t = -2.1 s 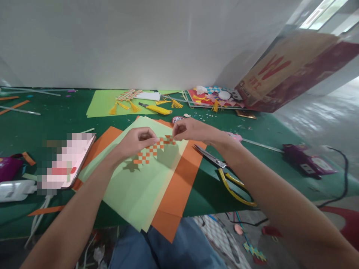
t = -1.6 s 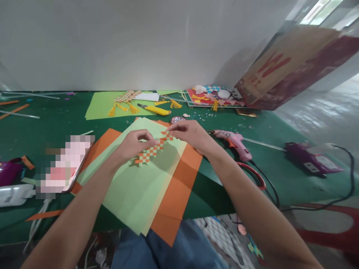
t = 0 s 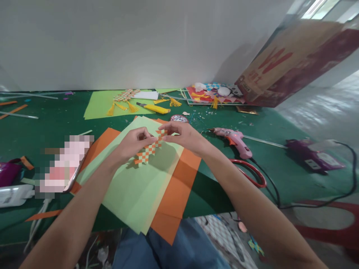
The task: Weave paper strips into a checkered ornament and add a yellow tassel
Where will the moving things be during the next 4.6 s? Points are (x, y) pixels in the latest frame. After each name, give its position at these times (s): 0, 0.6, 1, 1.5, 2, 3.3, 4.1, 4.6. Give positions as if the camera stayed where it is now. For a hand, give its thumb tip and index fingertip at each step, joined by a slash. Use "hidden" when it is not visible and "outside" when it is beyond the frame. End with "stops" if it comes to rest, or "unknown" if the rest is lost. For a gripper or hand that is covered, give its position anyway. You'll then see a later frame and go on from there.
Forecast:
left hand: (159, 138)/(146, 143) (161, 140)/(151, 145) (159, 136)/(150, 140) stops
right hand: (162, 138)/(159, 131) (161, 139)/(156, 130) (157, 143)/(156, 130) (159, 138)/(164, 140) (156, 137)/(174, 138) (157, 134)/(161, 134) (158, 131)/(163, 137) (161, 130)/(162, 137)

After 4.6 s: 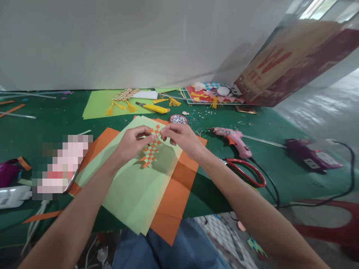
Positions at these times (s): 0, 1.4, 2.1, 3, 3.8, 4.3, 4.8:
orange and green checkered paper weave: (152, 148) (145, 150) (153, 142) (157, 141) stops
yellow utility knife: (154, 108) (150, 106) (194, 134) (190, 139) (188, 143) stops
right hand: (161, 130)/(162, 137) (158, 109)/(155, 106) (205, 135)/(205, 148) (204, 142)/(200, 154) (200, 144)/(193, 151) (199, 144)/(197, 159) (198, 144)/(197, 161)

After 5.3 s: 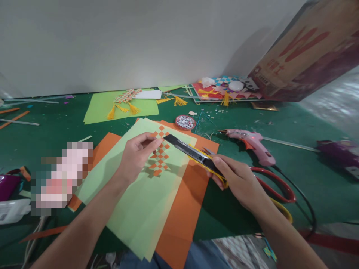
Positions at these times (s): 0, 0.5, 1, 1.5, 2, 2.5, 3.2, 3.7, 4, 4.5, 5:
orange and green checkered paper weave: (160, 152) (161, 151) (161, 152) (161, 151) (156, 152) (159, 161) (161, 163) (166, 159) (168, 159) (163, 168) (161, 164)
yellow utility knife: (198, 156) (198, 157) (201, 160) (201, 162) (196, 160) (193, 156) hidden hidden hidden hidden (188, 157)
left hand: (163, 139)/(159, 145) (163, 139)/(159, 145) (163, 139)/(161, 146) (163, 139)/(160, 145) (159, 138)/(153, 146) (164, 148)/(155, 155) (171, 153)/(162, 160) (173, 157)/(166, 163) (172, 158)/(165, 165) (173, 160)/(165, 165) (170, 155)/(160, 160)
right hand: (210, 155)/(211, 175) (210, 155)/(209, 177) (211, 156)/(211, 177) (211, 157)/(209, 177) (205, 158)/(203, 164) (192, 160)/(192, 154) (176, 156)/(173, 156) (179, 157)/(176, 162) (179, 158)/(178, 164) (185, 159)/(186, 166) (192, 155)/(188, 158)

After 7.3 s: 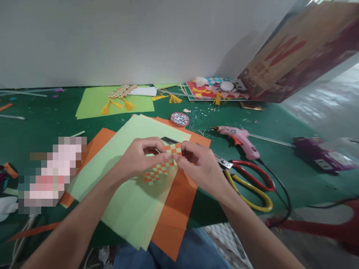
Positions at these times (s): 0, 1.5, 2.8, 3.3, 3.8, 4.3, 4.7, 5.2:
orange and green checkered paper weave: (162, 164) (161, 164) (159, 163) (158, 151) (157, 152) (155, 148) (163, 152) (153, 142)
left hand: (173, 156)/(163, 161) (172, 156)/(165, 160) (175, 153)/(162, 157) (167, 139)/(159, 148) (164, 137)/(158, 146) (159, 131)/(152, 138) (165, 137)/(156, 144) (144, 124)/(141, 130)
right hand: (176, 155)/(185, 162) (176, 155)/(182, 163) (174, 154)/(183, 162) (173, 151)/(174, 154) (169, 157)/(171, 163) (177, 149)/(174, 164) (168, 157)/(168, 164) (172, 152)/(170, 166)

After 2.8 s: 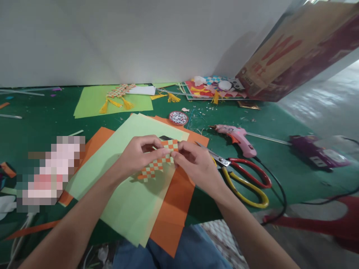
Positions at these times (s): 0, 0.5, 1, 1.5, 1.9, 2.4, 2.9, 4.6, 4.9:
orange and green checkered paper weave: (158, 161) (156, 150) (155, 151) (154, 147) (161, 150) (152, 141) (124, 129) (136, 150) (134, 150)
yellow tassel: (173, 98) (173, 98) (173, 98) (173, 98) (173, 98) (173, 98) hidden hidden (165, 83)
left hand: (173, 151)/(161, 156) (165, 138)/(157, 146) (162, 136)/(156, 144) (158, 130)/(150, 136) (163, 135)/(154, 142) (142, 122)/(139, 129) (121, 119)/(121, 115) (131, 136)/(137, 129) (133, 127)/(139, 127)
right hand: (172, 152)/(181, 160) (171, 149)/(172, 152) (167, 155)/(169, 161) (175, 147)/(172, 162) (166, 155)/(167, 162) (170, 151)/(169, 165) (141, 197)/(131, 188) unknown

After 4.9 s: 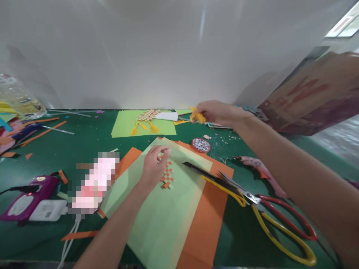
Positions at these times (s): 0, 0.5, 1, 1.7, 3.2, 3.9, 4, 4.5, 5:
orange and green checkered paper weave: (167, 171) (170, 180) (172, 183) (173, 182) (173, 180) (174, 184) (173, 184) (173, 181) (173, 164)
yellow tassel: (197, 116) (190, 181) (193, 187) (192, 184) (185, 182) (197, 190) (198, 192) (202, 191) (207, 196)
left hand: (167, 151)/(171, 150) (188, 160)/(186, 169) (194, 169)/(185, 177) (194, 168)/(185, 176) (190, 159)/(189, 163) (197, 167)/(196, 171) (196, 165)/(194, 169) (198, 166)/(198, 172) (204, 181)/(199, 182)
right hand: (198, 107)/(193, 119) (190, 184)/(196, 190) (199, 183)/(198, 183) (194, 194)/(193, 201) (201, 226)/(200, 241) (191, 192)/(194, 212) (193, 194)/(197, 215) (202, 194)/(204, 206) (219, 187)/(208, 184)

